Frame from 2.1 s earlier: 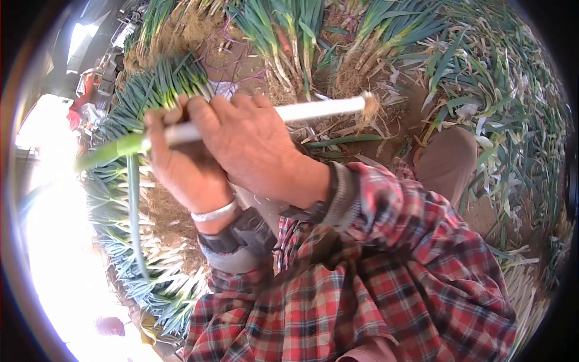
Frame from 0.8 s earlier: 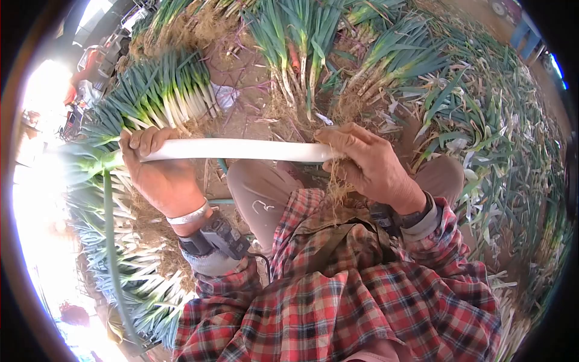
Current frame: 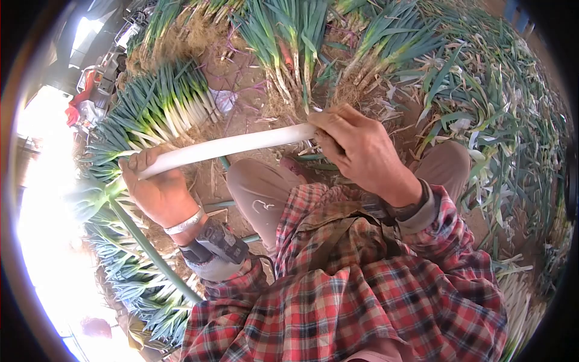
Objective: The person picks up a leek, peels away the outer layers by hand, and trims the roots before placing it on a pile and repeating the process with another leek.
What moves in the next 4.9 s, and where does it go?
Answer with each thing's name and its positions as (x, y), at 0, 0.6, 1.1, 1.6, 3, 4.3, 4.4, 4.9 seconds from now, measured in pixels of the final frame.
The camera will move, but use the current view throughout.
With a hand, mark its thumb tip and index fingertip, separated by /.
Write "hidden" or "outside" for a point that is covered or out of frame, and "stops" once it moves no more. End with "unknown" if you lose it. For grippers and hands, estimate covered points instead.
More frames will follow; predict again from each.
slender peeled leek: (176, 158) (181, 162) (174, 155) (190, 149) hidden hidden hidden hidden
thick leek with broad green leaves: hidden hidden hidden hidden hidden (368, 59) (368, 65) (374, 42)
left hand: (127, 159)/(137, 170) (126, 157)/(141, 172) (155, 149)/(162, 141) (152, 168)/(166, 140) (191, 277)/(195, 281) (349, 80)/(340, 74) (342, 88)/(336, 89) (321, 97)/(313, 89)
right hand: (321, 140)/(319, 121) (323, 151)/(317, 141) (327, 152)/(314, 122) (361, 153)/(360, 138) (190, 200)/(184, 195) (348, 68)/(351, 73) (356, 70)/(354, 74) (358, 48)/(362, 42)

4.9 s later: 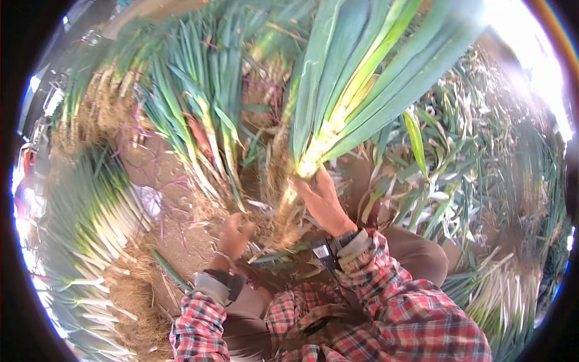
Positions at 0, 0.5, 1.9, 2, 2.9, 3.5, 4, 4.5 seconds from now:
thick leek with broad green leaves: (312, 158) (298, 214) outside outside (342, 322) (354, 328) (383, 325) (396, 344)
left hand: (253, 227)/(239, 212) (296, 272)/(292, 259) outside/(310, 326) outside/(310, 326) (337, 319)/(329, 292) (336, 347)/(348, 310) (367, 344)/(375, 309) outside/(386, 329)
right hand: (291, 180)/(294, 159) (279, 286)/(267, 238) outside/(368, 345) outside/(371, 346) (352, 336)/(350, 314) (462, 234)/(462, 211) (430, 253)/(436, 204) (357, 269)/(360, 255)

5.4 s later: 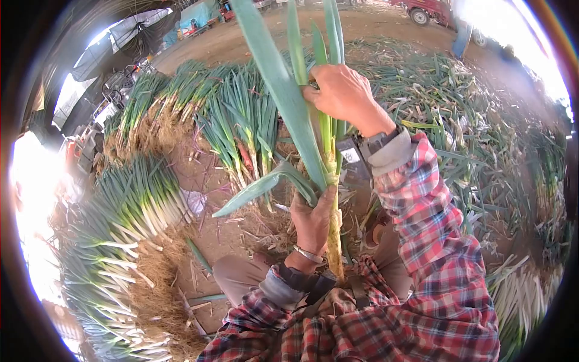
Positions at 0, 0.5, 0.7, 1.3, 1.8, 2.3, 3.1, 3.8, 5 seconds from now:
thick leek with broad green leaves: (331, 176) (308, 179) (304, 182) (310, 180) (307, 185) (312, 187) (321, 185) (295, 174) (238, 196)
left hand: (331, 187)/(321, 173) (307, 184)/(302, 177) (304, 183)/(298, 176) (305, 188)/(304, 182) (302, 187)/(304, 182) (308, 194)/(309, 187) (307, 189)/(308, 188) (291, 163)/(301, 158) (222, 174)/(228, 171)
right hand: (308, 91)/(320, 84) (301, 126)/(302, 125) (299, 149)/(299, 150) (309, 158)/(309, 143) (324, 193)/(323, 188) (314, 238)/(317, 221) (318, 240)/(319, 229) (305, 240)/(315, 231) (296, 257)/(301, 249)

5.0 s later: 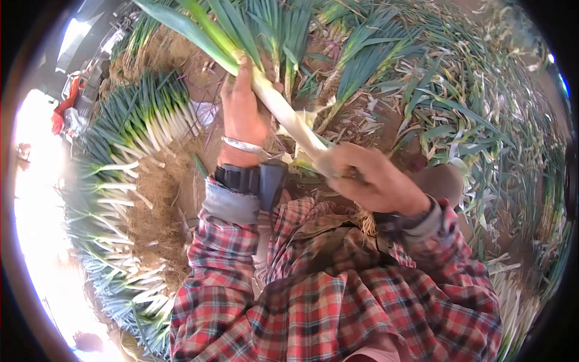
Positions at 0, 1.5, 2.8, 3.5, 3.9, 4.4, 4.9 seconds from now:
thick leek with broad green leaves: (267, 92) (157, 129) (146, 123) (230, 72) (241, 122) (202, 121) (158, 164)
long blue-green leek leaf: hidden hidden hidden hidden (269, 88) (273, 142) (273, 142)
left hand: (247, 64)/(255, 63) (119, 97)/(123, 99) (104, 101)/(113, 102) (174, 69)/(227, 44) (278, 115)/(281, 110) (202, 119)/(216, 101) (153, 170)/(158, 147)
right hand: (335, 185)/(344, 176) (428, 160)/(425, 158) (485, 118)/(494, 107) (340, 194)/(325, 201) (349, 213)/(354, 194) (327, 200)/(334, 178) (278, 216)/(276, 184)

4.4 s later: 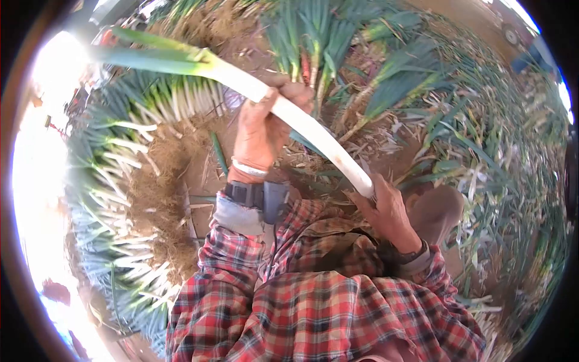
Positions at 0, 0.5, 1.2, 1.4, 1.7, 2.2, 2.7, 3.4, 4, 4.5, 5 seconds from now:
thick leek with broad green leaves: (262, 93) (203, 122) (216, 121) (225, 122) (236, 119) (231, 129) (265, 115) (281, 133) (264, 129) (250, 116) (241, 122)
left hand: (270, 90)/(283, 79) (200, 124)/(211, 103) (228, 110)/(235, 112) (245, 115)/(252, 116) (259, 117)/(264, 117) (202, 105)/(213, 103) (261, 100)/(275, 103) (299, 127)/(302, 135) (265, 114)/(263, 116) (226, 84)/(233, 81) (195, 99)/(222, 85)
right hand: (355, 199)/(365, 181) (310, 203)/(315, 172) (304, 171)/(312, 159) (313, 174)/(317, 160) (323, 173)/(327, 164) (425, 163)/(424, 160) (331, 205)/(338, 188) (321, 217)/(325, 206) (312, 215)/(314, 199) (322, 212)/(311, 195) (320, 206)/(325, 184)

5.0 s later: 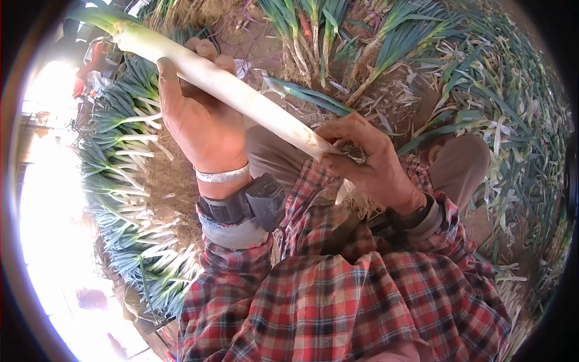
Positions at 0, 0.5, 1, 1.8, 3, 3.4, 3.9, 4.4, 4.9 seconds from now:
thick leek with broad green leaves: (210, 78) (213, 76) (223, 71) (198, 82) (183, 91) (119, 152) (163, 130) (93, 222) hidden
left hand: (158, 68)/(185, 47) (165, 69)/(188, 44) (193, 55)/(200, 49) (128, 50)/(135, 50) (113, 108)/(129, 87) (105, 154)/(105, 140) (136, 146)/(143, 133) (116, 244)/(116, 239) (164, 129)/(167, 122)
right hand: (324, 161)/(326, 135) (319, 172)/(326, 154) (325, 161)/(332, 147) (371, 131)/(367, 120) (349, 173)/(354, 157) (359, 147)/(354, 136) (323, 194)/(321, 175) (157, 215)/(149, 197) (372, 74)/(369, 79)

